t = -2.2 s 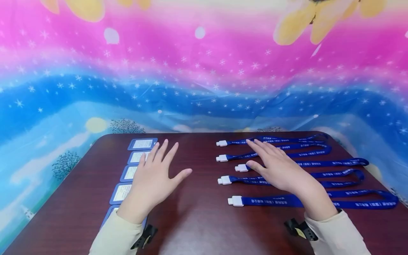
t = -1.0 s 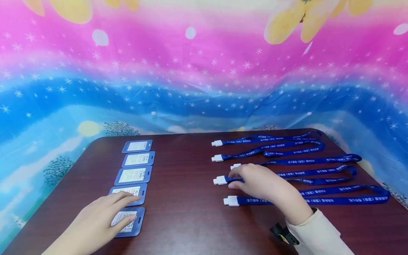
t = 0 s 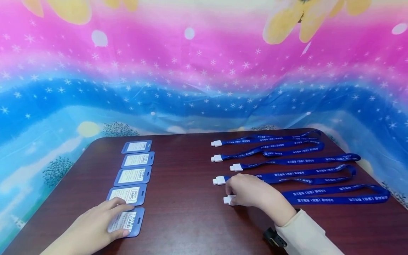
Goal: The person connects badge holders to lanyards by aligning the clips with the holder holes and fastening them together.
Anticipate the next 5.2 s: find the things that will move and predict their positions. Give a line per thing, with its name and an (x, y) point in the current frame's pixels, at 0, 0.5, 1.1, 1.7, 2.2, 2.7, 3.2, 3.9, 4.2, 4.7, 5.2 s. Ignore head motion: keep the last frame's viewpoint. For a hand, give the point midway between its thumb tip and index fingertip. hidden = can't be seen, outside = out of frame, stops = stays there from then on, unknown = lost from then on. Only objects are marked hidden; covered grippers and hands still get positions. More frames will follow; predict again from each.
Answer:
blue badge holder with white card: (121, 222) (134, 220) (157, 213) (163, 212) (163, 212) (164, 211) stops
blue lanyard with white clip: (311, 200) (311, 199) (311, 199) (303, 199) (287, 200) (274, 201) (270, 200) stops
left hand: (135, 223) (148, 221) (171, 214) (177, 214) stops
right hand: (232, 203) (231, 203) (232, 203) (223, 204) (209, 209) (194, 207) (192, 209) (193, 208) (194, 208) (194, 208) (190, 210)

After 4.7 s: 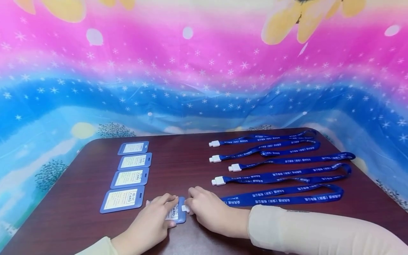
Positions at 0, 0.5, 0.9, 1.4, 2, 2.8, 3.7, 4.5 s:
left hand: (179, 213) (178, 215) (178, 204) (172, 188) (158, 182) (153, 181) (137, 201) (146, 196)
right hand: (193, 209) (190, 211) (183, 204) (188, 192) (205, 176) (217, 179) (220, 184) (220, 184)

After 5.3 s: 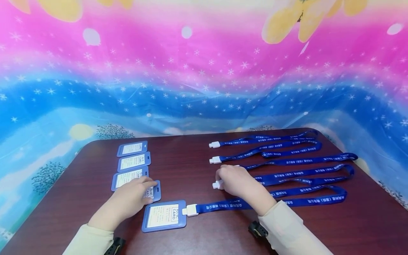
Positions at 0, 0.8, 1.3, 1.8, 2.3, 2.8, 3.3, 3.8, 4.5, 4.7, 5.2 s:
blue badge holder with white card: (142, 193) (162, 189) (165, 189) stops
blue lanyard with white clip: (288, 176) (288, 176) (287, 176) (282, 177) (268, 178) (262, 178) stops
left hand: (156, 195) (177, 191) (178, 190) stops
right hand: (220, 186) (221, 186) (219, 186) (212, 186) (197, 185) (191, 186) (190, 186) (188, 186) (187, 185) (187, 186) (187, 180)

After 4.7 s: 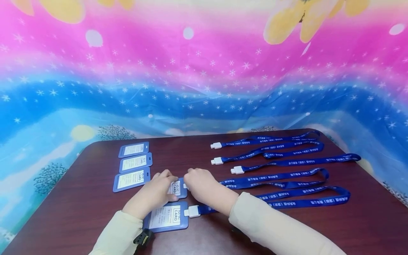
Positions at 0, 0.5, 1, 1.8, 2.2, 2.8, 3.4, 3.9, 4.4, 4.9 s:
left hand: (180, 190) (180, 188) (177, 180) (173, 177) (170, 175) (167, 176) (154, 171) (145, 174) (143, 177) (147, 177)
right hand: (189, 187) (189, 181) (202, 168) (229, 157) (235, 162) (237, 172) stops

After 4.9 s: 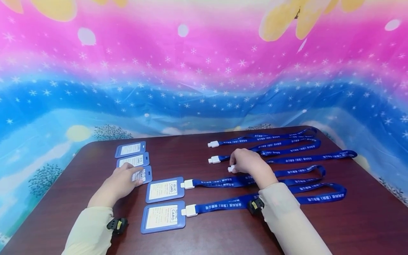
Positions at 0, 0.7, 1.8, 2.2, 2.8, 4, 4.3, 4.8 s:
blue badge holder with white card: (135, 176) (151, 171) (162, 171) stops
blue lanyard with white clip: (294, 159) (294, 159) (292, 160) (285, 163) (274, 164) (251, 161) (248, 160) (246, 160)
left hand: (144, 177) (160, 172) (168, 172) stops
right hand: (233, 170) (234, 170) (230, 169) (224, 172) (212, 173) (187, 167) (184, 167) (182, 166)

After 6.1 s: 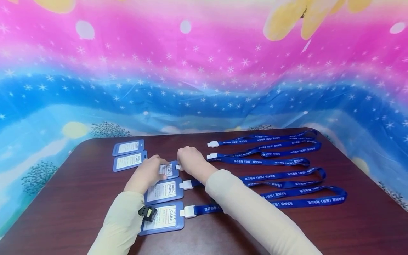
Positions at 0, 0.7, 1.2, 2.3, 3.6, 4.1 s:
left hand: (169, 171) (168, 171) (171, 169) (171, 165) (142, 153) (135, 159)
right hand: (182, 168) (180, 169) (181, 165) (211, 155) (213, 158) (213, 158)

